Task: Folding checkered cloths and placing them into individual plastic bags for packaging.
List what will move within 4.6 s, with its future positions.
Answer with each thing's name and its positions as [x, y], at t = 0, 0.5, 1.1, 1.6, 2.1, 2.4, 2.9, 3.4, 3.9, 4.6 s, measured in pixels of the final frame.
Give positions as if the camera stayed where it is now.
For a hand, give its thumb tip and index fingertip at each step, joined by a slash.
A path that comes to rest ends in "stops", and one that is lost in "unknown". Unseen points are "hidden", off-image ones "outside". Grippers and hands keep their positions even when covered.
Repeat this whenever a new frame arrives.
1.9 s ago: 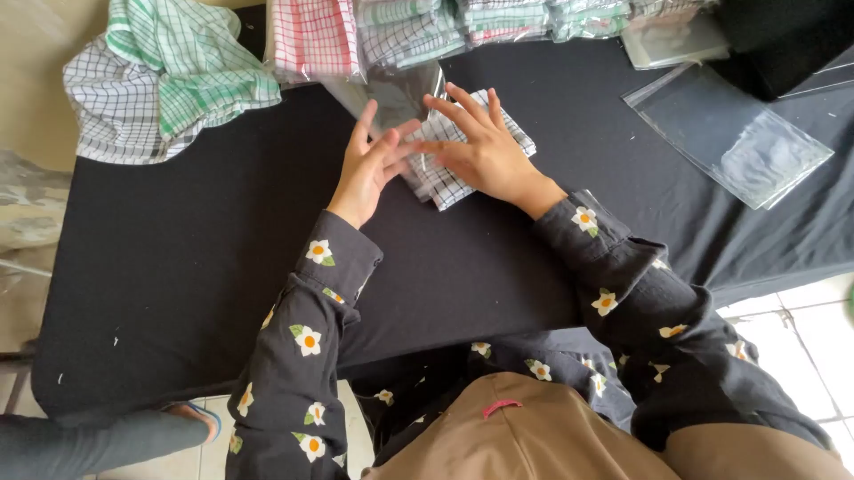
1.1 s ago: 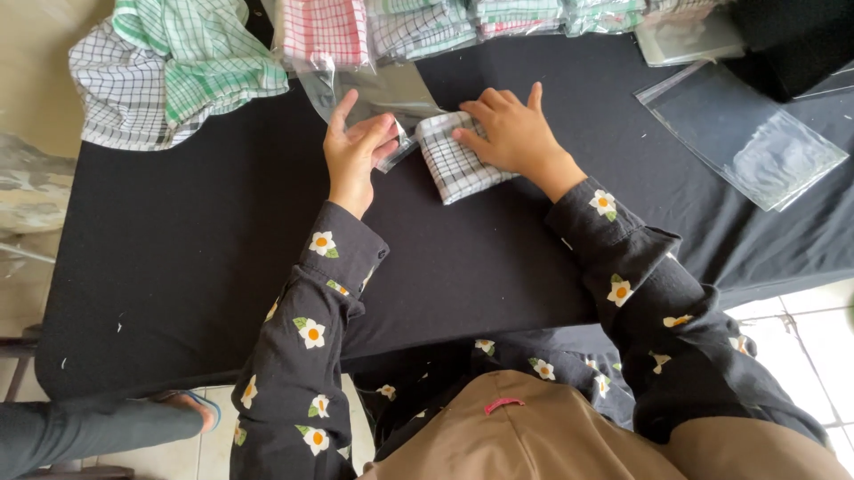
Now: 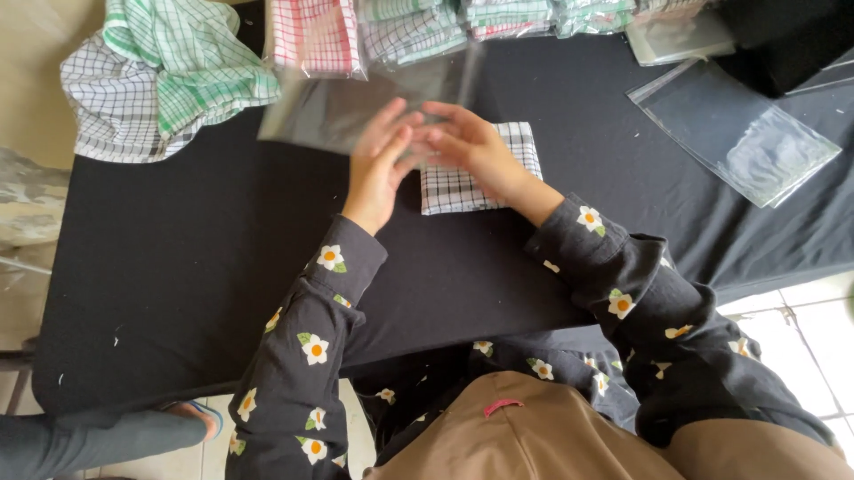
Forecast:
folded black-and-white checkered cloth: [480, 169] [483, 181] [462, 150] [451, 150] [432, 170] [430, 175] [432, 173] [382, 129] [403, 131] [407, 129]
clear plastic bag: [371, 93] [340, 104] [337, 107] [333, 116] [366, 98] [376, 98] [384, 105] [313, 99] [326, 99] [333, 101]
left hand: [410, 126]/[400, 100] [377, 120]/[362, 106] [373, 117]/[368, 119] [361, 116]/[377, 85] [382, 124]/[363, 76] [384, 128]/[362, 76] [405, 137]/[400, 90] [334, 105]/[322, 69] [370, 114]/[341, 76] [368, 119]/[318, 67]
right hand: [430, 134]/[424, 104] [465, 166]/[483, 149] [462, 138]/[458, 131] [462, 138]/[446, 129] [457, 117]/[429, 142] [459, 119]/[431, 147] [460, 117]/[436, 138] [472, 128]/[426, 145] [440, 156]/[424, 135] [443, 160]/[424, 140]

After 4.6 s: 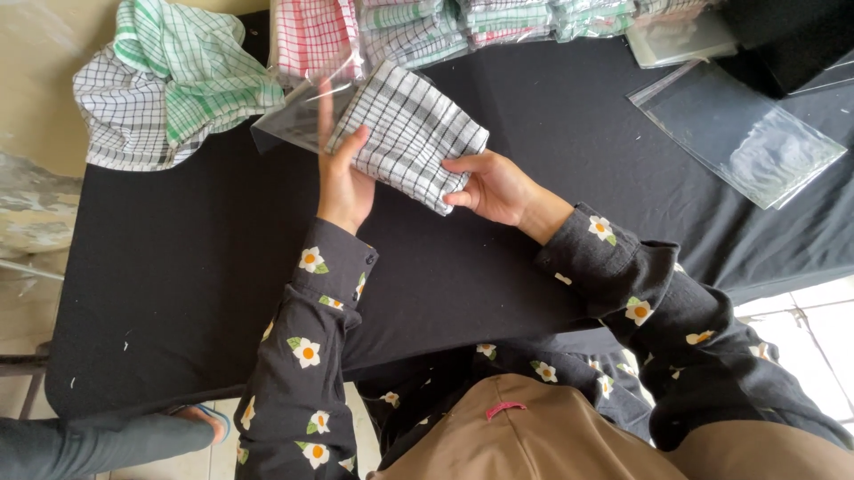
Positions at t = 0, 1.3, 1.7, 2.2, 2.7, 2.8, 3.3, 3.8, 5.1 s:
folded black-and-white checkered cloth: [407, 136] [420, 123] [404, 140] [428, 145] [430, 150] [428, 155] [435, 150] [417, 124] [429, 149]
clear plastic bag: [334, 109] [360, 98] [355, 97] [381, 87] [390, 95] [394, 98] [406, 107] [380, 114] [386, 134]
left hand: [368, 126]/[319, 77] [398, 136]/[343, 82] [371, 133]/[322, 74] [403, 141]/[370, 80] [403, 139]/[385, 88] [387, 126]/[398, 111] [423, 140]/[423, 125] [399, 120]/[397, 115] [430, 148]/[408, 90]
right hand: [444, 166]/[424, 146] [464, 125]/[429, 118] [469, 145]/[432, 147] [462, 124]/[445, 128] [460, 129]/[442, 131] [437, 140]/[441, 144] [456, 115]/[445, 126] [488, 110]/[429, 131] [439, 166]/[412, 138]

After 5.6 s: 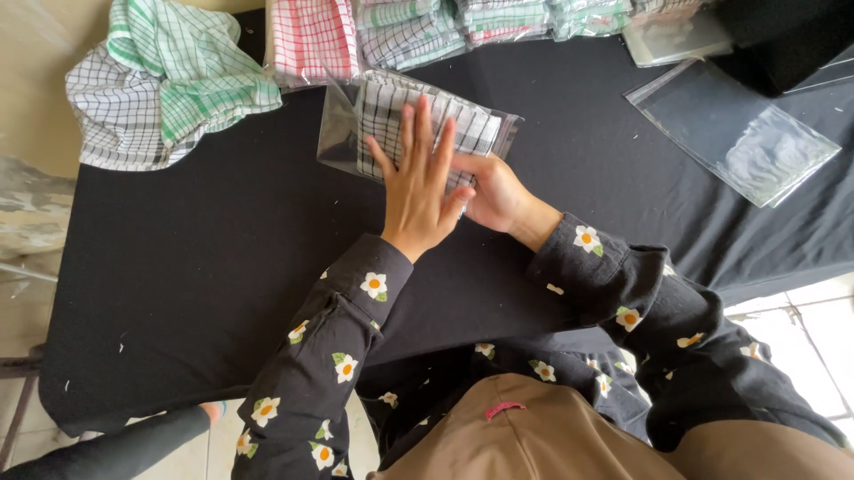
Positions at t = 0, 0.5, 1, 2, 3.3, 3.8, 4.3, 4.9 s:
folded black-and-white checkered cloth: [424, 133] [419, 151] [421, 159] [449, 140] [443, 158] [440, 116] [458, 81] [465, 74]
clear plastic bag: [412, 133] [413, 147] [424, 158] [454, 126] [427, 128] [440, 108] [458, 79] [465, 74]
left hand: [474, 191]/[452, 115] [473, 184]/[463, 115] [464, 171]/[466, 127] [400, 142]/[393, 107] [396, 127]/[385, 125] [400, 138]/[367, 90] [382, 124]/[372, 101] [396, 130]/[388, 122]
right hand: [438, 160]/[420, 155] [440, 151]/[410, 153] [437, 152]/[432, 148] [487, 104]/[466, 84] [485, 113]/[474, 113] [463, 122]/[469, 126] [467, 117]/[475, 89] [477, 107]/[485, 69]

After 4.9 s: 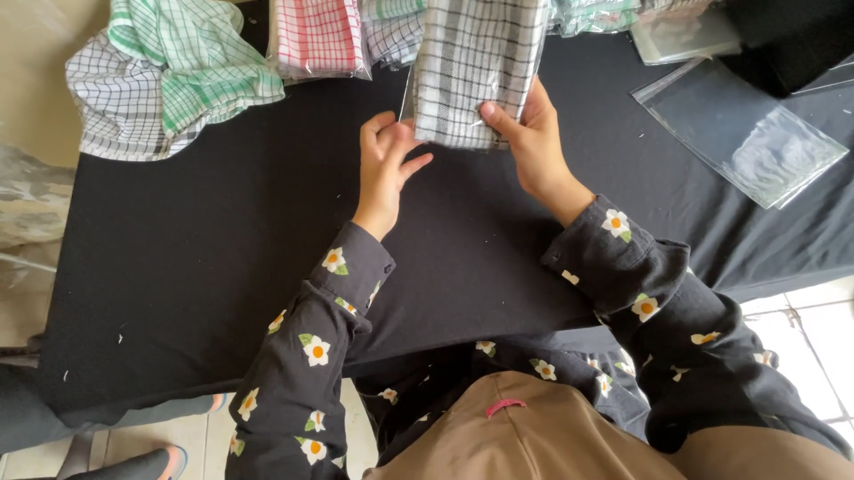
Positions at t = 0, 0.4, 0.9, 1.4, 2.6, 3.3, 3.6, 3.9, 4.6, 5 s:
folded black-and-white checkered cloth: [476, 69] [421, 44] outside [328, 3] stops
clear plastic bag: [476, 69] [421, 43] outside [327, 3] stops
green-and-white checkered cloth: [196, 57] [196, 57] [196, 57] [200, 48] [366, 131] [422, 114] [429, 113] [429, 89] [430, 121] [423, 130]
left hand: [403, 126]/[394, 117] [375, 109]/[361, 82] [301, 24]/[257, 6] [250, 57]/[255, 72] [493, 193]/[513, 156] [270, 118]/[227, 115] [314, 123]/[313, 123] [283, 98]/[277, 76] [305, 119]/[296, 99] [295, 191]/[310, 173]
right hand: [485, 103]/[494, 65] [460, 131]/[472, 80] [454, 148]/[460, 101] [452, 152]/[460, 106] [457, 138]/[469, 104] [533, 83]/[573, 116] [538, 123]/[540, 118] [563, 54]/[562, 34] [551, 84]/[555, 83] [512, 130]/[523, 109]

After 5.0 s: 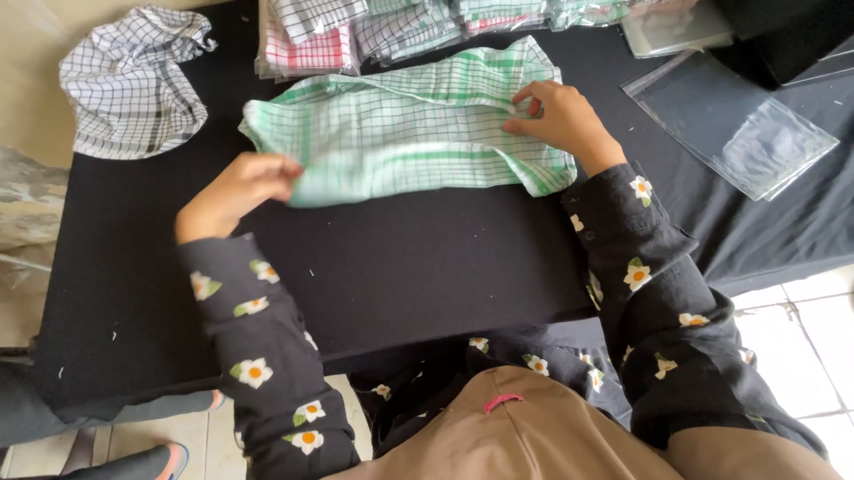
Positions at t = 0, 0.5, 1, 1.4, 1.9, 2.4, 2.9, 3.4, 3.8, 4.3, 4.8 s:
green-and-white checkered cloth: [411, 131] [416, 137] [403, 157] [406, 152] [401, 154] [397, 158] [414, 172] [396, 162] [406, 162] stops
left hand: [289, 192]/[305, 173] [335, 188]/[332, 184] [236, 195]/[215, 184] [234, 104]/[225, 117] [214, 99]/[205, 82] [209, 145]/[208, 129] [250, 153]/[259, 176] [227, 150]/[213, 113] [281, 159]/[269, 117] [277, 213]/[291, 193] [248, 213]/[257, 202]
right hand: [505, 129]/[515, 107] [538, 164]/[565, 158] [540, 134]/[560, 116] [502, 87]/[504, 76] [523, 70]/[526, 34] [563, 112]/[550, 95] [534, 106]/[534, 105] [539, 113]/[534, 67] [534, 117]/[533, 66] [544, 168]/[513, 128] [533, 149]/[513, 123]

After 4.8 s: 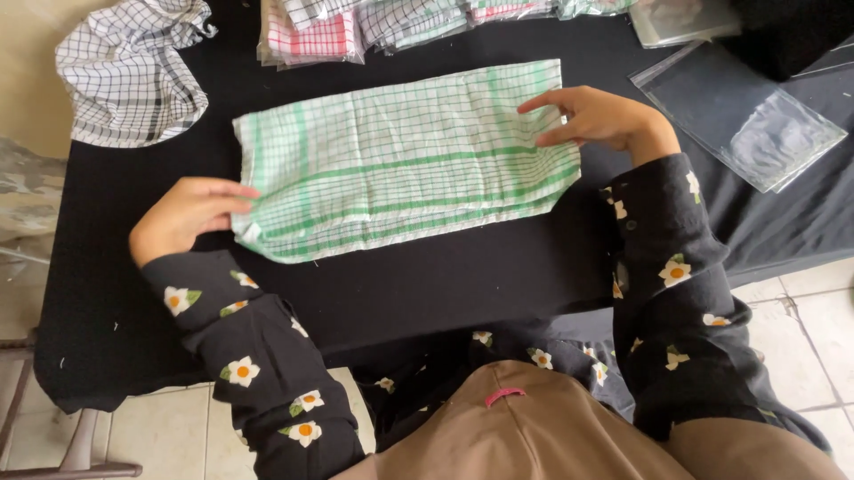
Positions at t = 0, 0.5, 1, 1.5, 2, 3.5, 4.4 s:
green-and-white checkered cloth: [407, 160] [409, 169] [417, 166] [405, 119] [417, 130] [409, 137] [409, 137]
left hand: [249, 205]/[258, 194] [233, 185]/[234, 185] [272, 146]/[248, 123] [239, 111]/[229, 107] [286, 113]/[291, 101] [266, 179]/[254, 170] [277, 170]/[270, 161]
right hand: [538, 143]/[518, 116] [552, 119]/[547, 101] [538, 91]/[547, 66] [562, 53]/[571, 41] [552, 76]/[558, 72] [601, 111]/[577, 119] [547, 89]/[568, 90]

